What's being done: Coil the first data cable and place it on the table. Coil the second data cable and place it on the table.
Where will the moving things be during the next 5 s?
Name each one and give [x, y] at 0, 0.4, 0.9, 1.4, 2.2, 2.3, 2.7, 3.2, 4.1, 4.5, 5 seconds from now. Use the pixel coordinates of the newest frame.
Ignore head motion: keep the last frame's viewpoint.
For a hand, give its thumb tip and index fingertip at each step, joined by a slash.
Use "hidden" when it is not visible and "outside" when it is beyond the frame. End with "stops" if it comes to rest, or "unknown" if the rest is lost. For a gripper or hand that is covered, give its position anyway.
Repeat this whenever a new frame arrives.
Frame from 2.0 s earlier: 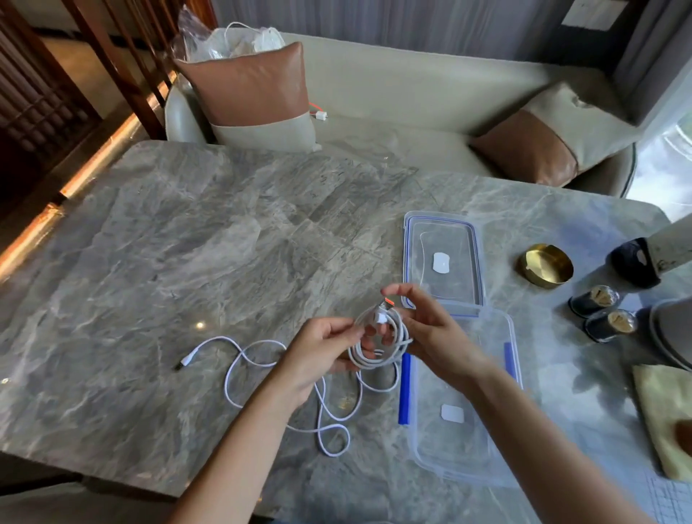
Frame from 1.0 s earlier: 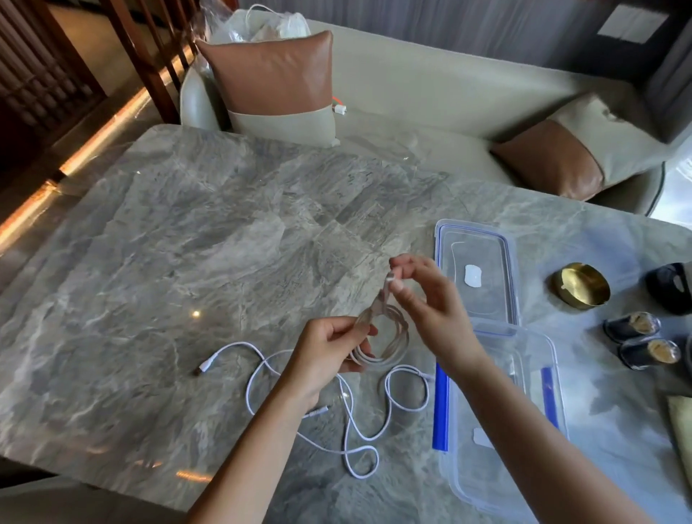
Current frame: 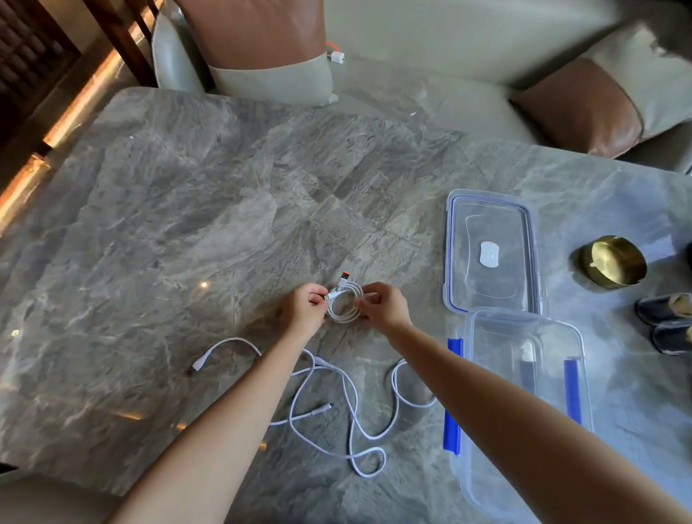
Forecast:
white data cable with orange-tipped plug: [344, 300] [342, 301] [343, 316] stops
white USB data cable: [365, 408] [365, 408] [380, 404] [370, 381] [381, 385] [383, 389] [372, 373] [373, 379] [374, 414] [381, 425] [391, 436]
left hand: [322, 303]/[323, 297] [323, 307]/[318, 296] [363, 355]/[366, 351] [368, 360]/[364, 366] [369, 376]/[375, 362] [369, 382]/[377, 366] [353, 358]/[361, 362] [350, 364]/[362, 372] [363, 389]/[367, 388] [368, 409]/[375, 346] [382, 415]/[373, 409]
right hand: [355, 300]/[358, 294] [362, 299]/[366, 289] [404, 357]/[391, 348] [373, 354]/[377, 348] [388, 360]/[390, 360] [388, 362]/[395, 367] [387, 361]/[395, 369] [389, 370]/[373, 371] [378, 405]/[369, 400] [385, 415]/[373, 420] [396, 426]/[388, 422]

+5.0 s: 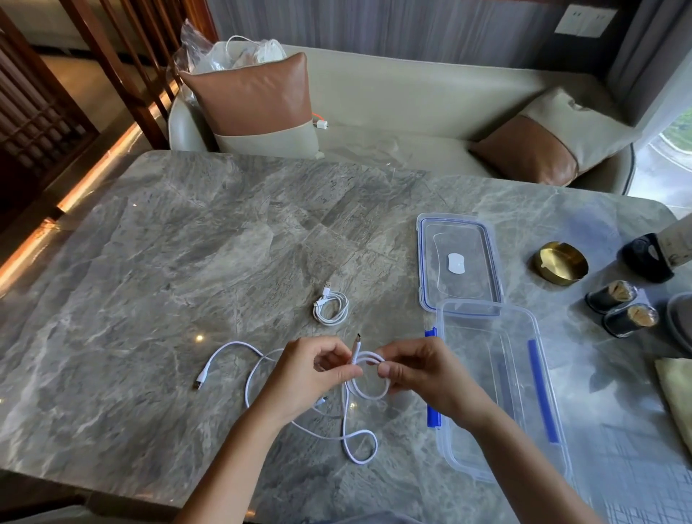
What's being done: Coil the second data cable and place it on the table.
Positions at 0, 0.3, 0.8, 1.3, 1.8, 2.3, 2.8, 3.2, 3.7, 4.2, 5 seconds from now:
white USB data cable: [369, 374] [361, 365] [352, 334] [360, 349] [356, 390] [371, 388] [371, 360] [365, 341] [363, 336] [369, 390] [395, 412]
left hand: [364, 370]/[356, 366] [364, 370]/[349, 391] [344, 336]/[351, 346] [350, 341]/[354, 357] [354, 385]/[349, 397] [375, 377]/[373, 366] [354, 358]/[369, 368] [349, 341]/[364, 351] [346, 332]/[360, 344] [358, 373]/[362, 392] [391, 393]/[386, 364]
right hand: [373, 368]/[366, 365] [377, 356]/[364, 341] [393, 337]/[380, 358] [381, 363]/[366, 357] [366, 405]/[361, 415] [387, 396]/[382, 407] [389, 373]/[380, 380] [387, 364]/[370, 398] [360, 402]/[349, 394] [395, 390]/[374, 371] [408, 399]/[380, 392]

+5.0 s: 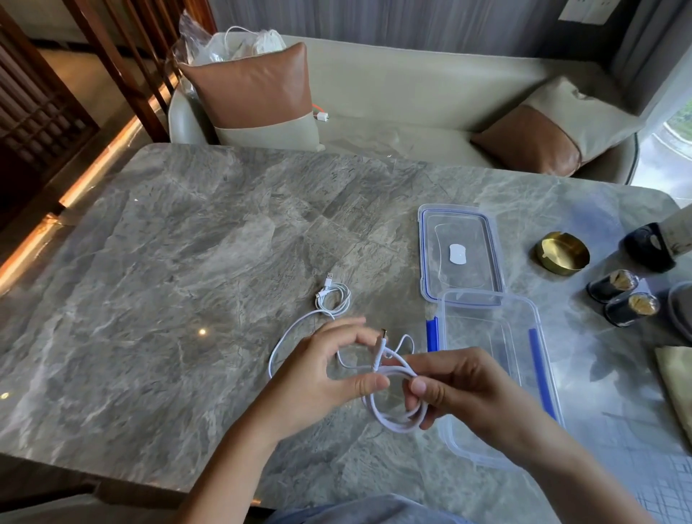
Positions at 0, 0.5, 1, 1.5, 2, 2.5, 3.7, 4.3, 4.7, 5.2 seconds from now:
white USB data cable: [397, 395] [391, 366] [372, 304] [377, 329] [387, 331] [392, 337] [387, 331] [387, 336] [391, 339] [383, 337]
left hand: [393, 377]/[388, 350] [379, 354]/[384, 369] [355, 303]/[368, 315] [359, 319]/[374, 333] [364, 316]/[377, 336] [374, 325]/[383, 352] [361, 320]/[347, 303] [367, 323]/[383, 309] [388, 337]/[398, 336] [386, 339]/[368, 305]
right hand: [410, 383]/[382, 376] [409, 356]/[411, 336] [379, 354]/[334, 395] [405, 320]/[373, 323] [405, 333]/[394, 342] [409, 335]/[398, 359] [402, 314]/[397, 358] [399, 320]/[375, 355] [403, 316]/[390, 350] [397, 317]/[391, 359]

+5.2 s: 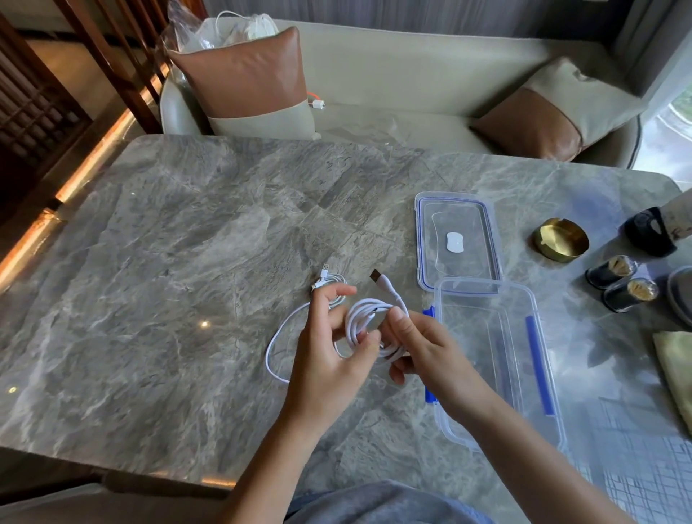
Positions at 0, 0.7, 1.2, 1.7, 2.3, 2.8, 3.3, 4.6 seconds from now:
white USB data cable: [376, 327] [373, 324] [369, 313] [365, 304] [365, 314] [370, 340] [366, 311] [371, 266]
left hand: [379, 329]/[360, 296] [340, 296]/[372, 299] [354, 309]/[366, 308] [350, 301]/[358, 298] [353, 305]/[366, 308] [368, 328]/[380, 329] [360, 314]/[368, 320] [390, 334]/[386, 330]
right hand: [389, 307]/[385, 350] [383, 311]/[382, 353] [386, 296]/[377, 323] [422, 297]/[402, 300] [386, 318]/[395, 342] [375, 341]/[368, 343] [388, 298]/[392, 282] [383, 281]/[387, 274]

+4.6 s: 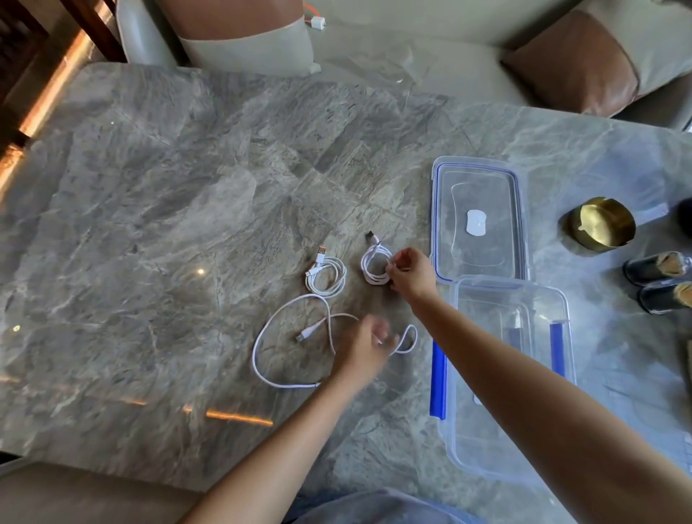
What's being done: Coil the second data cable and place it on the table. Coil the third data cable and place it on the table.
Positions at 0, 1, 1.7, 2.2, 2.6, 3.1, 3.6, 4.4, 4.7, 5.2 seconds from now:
white USB data cable: [376, 263] [374, 297] stops
white USB data cable: [322, 340] [320, 374] [319, 389] [332, 359] [331, 340] [324, 344] [338, 322] [342, 357] [347, 378] [351, 405]
left hand: [394, 336]/[389, 328] [344, 351]/[351, 371] [354, 361]/[351, 372] [333, 344]/[342, 334] [324, 329]/[337, 320] [303, 318]/[320, 323] [318, 325]/[336, 332] [326, 351]/[342, 362] [331, 375]/[337, 391] [348, 390]/[357, 364]
right hand: [388, 269]/[394, 263] [351, 359]/[349, 357] [362, 352]/[371, 355] [347, 335]/[353, 342] [332, 334]/[340, 329] [328, 325]/[333, 339] [328, 362]/[312, 402] [375, 416]/[360, 375] [367, 384]/[349, 368] [362, 417]/[365, 445]

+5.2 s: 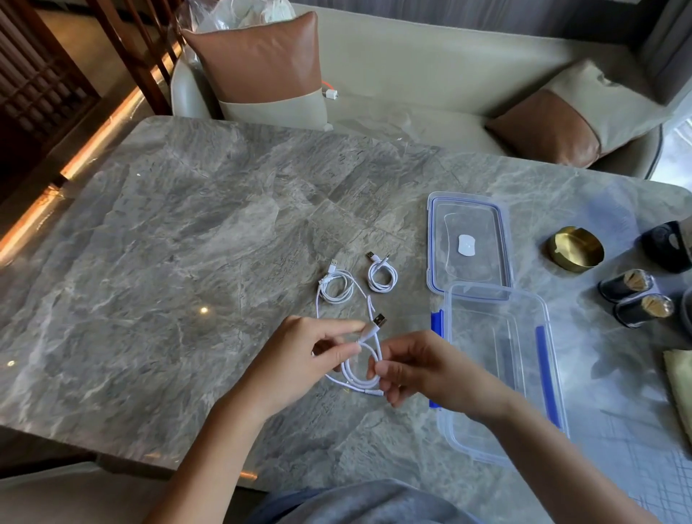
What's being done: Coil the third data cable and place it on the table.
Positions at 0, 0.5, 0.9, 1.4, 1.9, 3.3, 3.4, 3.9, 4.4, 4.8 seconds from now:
white USB data cable: [361, 362] [373, 367] [374, 349] [344, 300] [362, 330] [390, 330] [387, 330] [369, 315] [344, 291] [359, 307]
left hand: [360, 343]/[367, 325] [376, 357]/[381, 330] [370, 339]/[349, 351] [336, 306]/[348, 321] [345, 329]/[356, 351] [387, 326]/[362, 327] [381, 325]/[361, 341] [356, 319]/[377, 318] [349, 296]/[351, 311] [357, 313]/[364, 322]
right hand: [371, 367]/[373, 382] [385, 367]/[385, 383] [386, 341]/[377, 356] [375, 316]/[360, 364] [401, 345]/[370, 334] [404, 340]/[402, 351] [401, 341]/[399, 349] [378, 325]/[367, 328] [366, 325]/[353, 373] [399, 312]/[368, 306]

